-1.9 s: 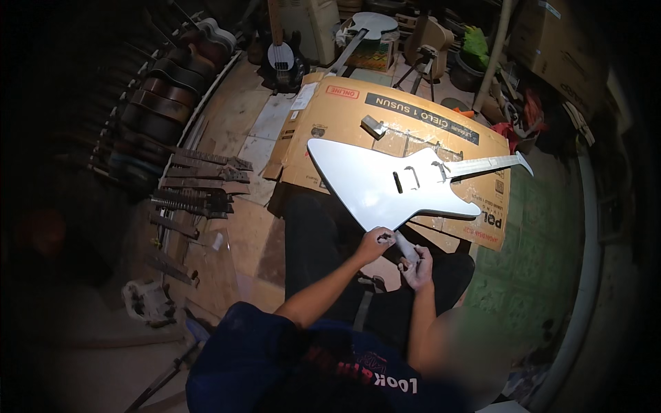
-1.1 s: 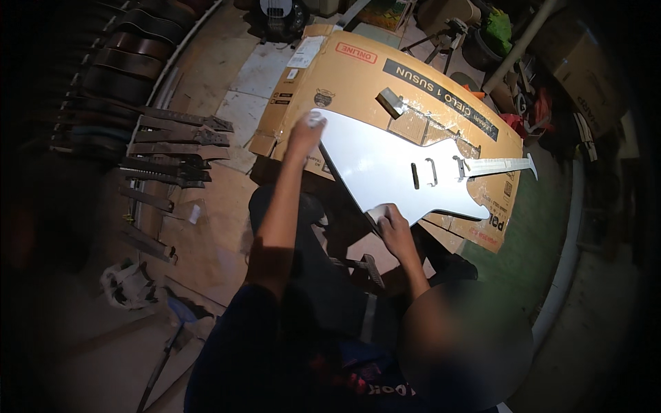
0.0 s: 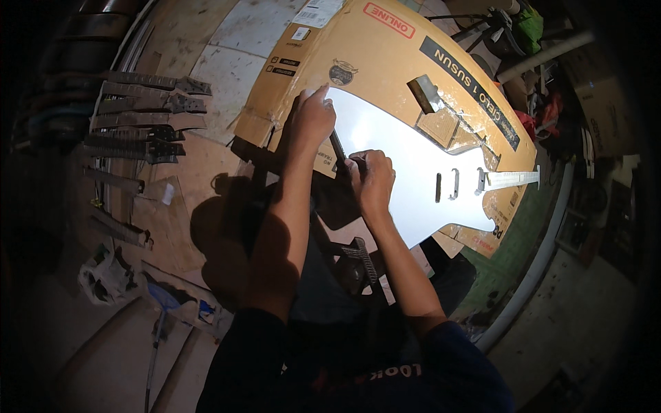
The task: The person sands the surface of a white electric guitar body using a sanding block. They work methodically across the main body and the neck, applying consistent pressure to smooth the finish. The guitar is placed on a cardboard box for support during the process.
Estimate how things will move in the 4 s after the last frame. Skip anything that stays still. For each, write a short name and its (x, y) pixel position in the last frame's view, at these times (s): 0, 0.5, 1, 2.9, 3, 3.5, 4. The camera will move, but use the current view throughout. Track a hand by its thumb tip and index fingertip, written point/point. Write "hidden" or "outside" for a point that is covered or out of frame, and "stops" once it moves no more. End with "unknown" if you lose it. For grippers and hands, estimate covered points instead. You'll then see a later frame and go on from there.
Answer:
small folded grey sandpaper: (358, 160) (358, 160) (357, 158) (346, 139) (353, 154) (347, 137) (339, 121)
right hand: (352, 165)/(356, 162) (350, 162)/(355, 159) (349, 162)/(354, 157) (342, 149)/(348, 144) (344, 157)/(350, 152) (340, 141)/(345, 137) (333, 127)/(340, 122)

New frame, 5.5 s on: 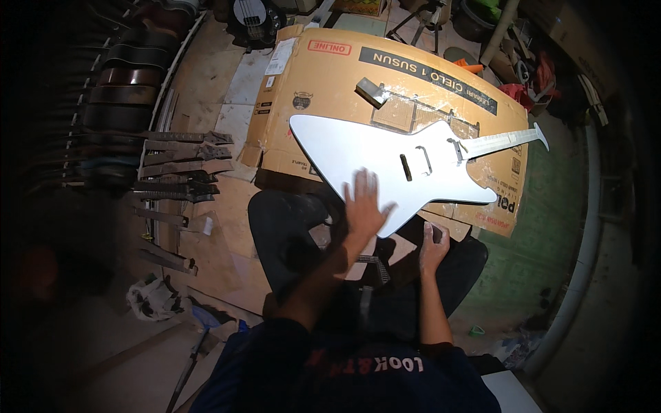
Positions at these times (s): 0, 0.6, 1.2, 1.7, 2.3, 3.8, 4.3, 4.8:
small folded grey sandpaper: (436, 233) (440, 235) (444, 238) (442, 239) (438, 219) (429, 133) (441, 128) (416, 140)
left hand: (393, 204)/(373, 174) (307, 123)/(284, 114) (444, 173)/(439, 144) (412, 141)/(400, 120) (382, 152)/(370, 124) (338, 130)/(311, 117) unknown
right hand: (426, 225)/(430, 225) (434, 235)/(438, 227) (439, 238)/(450, 232) (439, 237)/(449, 235) (426, 217)/(440, 209) (430, 146)/(430, 132) (438, 142)/(440, 127) (424, 152)/(423, 135)

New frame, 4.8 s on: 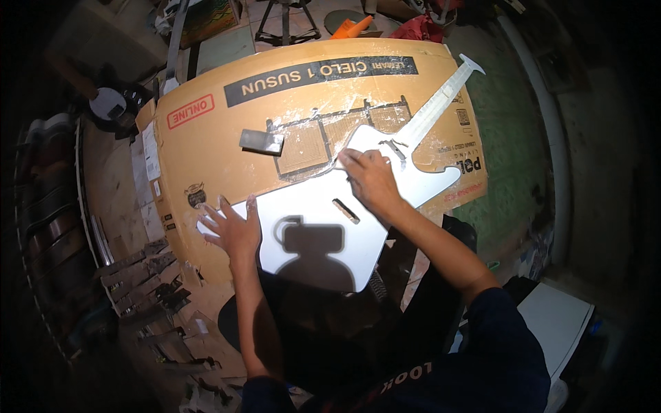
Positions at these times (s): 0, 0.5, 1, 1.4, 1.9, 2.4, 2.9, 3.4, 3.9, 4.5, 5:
small folded grey sandpaper: (341, 161) (285, 197) (236, 210) (225, 216) (209, 219) (216, 222) (267, 201) (303, 184) (330, 183) (345, 154) (379, 136)
left hand: (249, 200)/(218, 200) (212, 227)/(201, 217) (214, 234)/(206, 220) (214, 231)/(209, 217) (203, 223)/(204, 218) (200, 220)/(197, 211) (209, 217)/(197, 208) (215, 216)/(207, 209) stops
right hand: (356, 171)/(346, 152) (295, 215)/(287, 193) (245, 221)/(237, 203) (237, 228)/(226, 208) (220, 229)/(208, 214) (231, 230)/(218, 215) (276, 214)/(267, 193) (311, 203)/(304, 181) (343, 196)/(332, 175) (352, 170)/(343, 151) (380, 150)/(386, 131)

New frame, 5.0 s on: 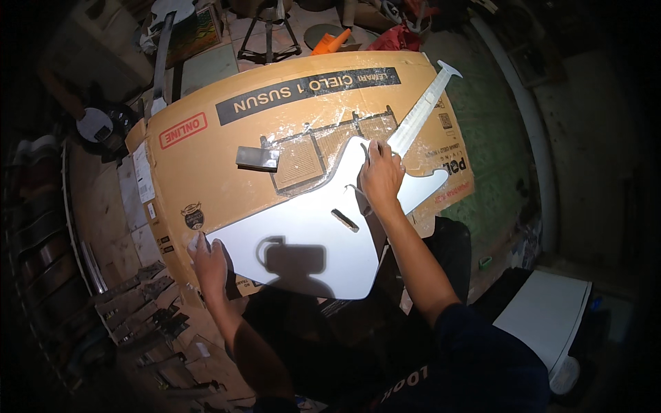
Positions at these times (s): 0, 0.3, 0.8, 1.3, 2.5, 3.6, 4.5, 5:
small folded grey sandpaper: (368, 147) (364, 146) (328, 187) (363, 203) (390, 170) (410, 195) (382, 223) (384, 216)
left hand: (214, 240)/(199, 232) (215, 239)/(198, 233) (214, 240)/(197, 233) (218, 228)/(197, 228) (259, 207)/(228, 210) (255, 205)/(225, 208) (260, 201)/(231, 204) (262, 200)/(232, 205)
right hand: (370, 160)/(374, 141) (365, 160)/(366, 142) (338, 201)/(328, 181) (374, 216)/(363, 197) (396, 188)/(391, 167) (415, 213)/(413, 191) (390, 236)/(383, 215) (390, 236)/(383, 213)

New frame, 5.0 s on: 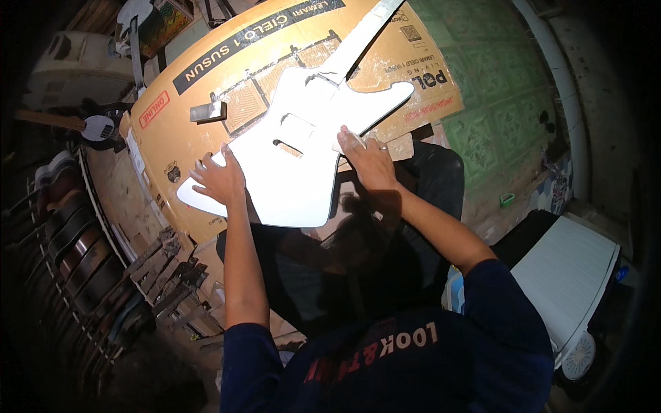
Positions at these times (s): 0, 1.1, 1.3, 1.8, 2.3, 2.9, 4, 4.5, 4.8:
small folded grey sandpaper: (342, 141) (354, 137) (374, 121) (395, 99) (390, 101) (333, 166) (377, 156) (362, 163) (318, 223)
left hand: (225, 148)/(205, 157) (223, 149)/(205, 159) (223, 149)/(204, 159) (221, 152)/(201, 162) (223, 149)/(204, 159) (225, 147)/(205, 157) (321, 177)/(287, 165) (328, 187)/(306, 165) (215, 191)/(199, 192)
right hand: (356, 162)/(338, 138) (360, 147)/(358, 127) (373, 125)/(378, 115) (401, 123)/(395, 97) (384, 123)/(384, 102) (348, 185)/(328, 171) (379, 182)/(376, 155) (366, 184)/(358, 162) (341, 224)/(318, 218)

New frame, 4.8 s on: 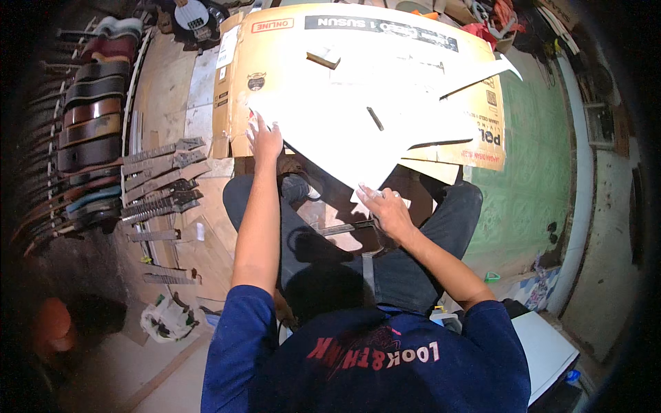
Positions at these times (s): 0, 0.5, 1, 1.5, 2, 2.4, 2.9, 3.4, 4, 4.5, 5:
small folded grey sandpaper: (359, 195) (331, 174) (324, 170) (336, 178) (418, 148) (471, 139) (468, 136) (455, 133) (449, 133) (473, 135) (465, 134)
left hand: (282, 121)/(264, 115) (282, 116)/(268, 111) (280, 118)/(270, 114) (286, 115)/(265, 114) (307, 112)/(277, 104) (303, 111)/(273, 105) (299, 111)/(269, 105) (298, 111)/(267, 105) unknown
right hand: (378, 207)/(363, 190) (352, 191)/(335, 169) (343, 183)/(322, 163) (352, 192)/(339, 170) (421, 168)/(421, 144) (462, 153)/(470, 137) (466, 151)/(470, 133) (459, 149)/(460, 131) (457, 147)/(457, 130) (468, 147)/(472, 131) (466, 154)/(471, 134)

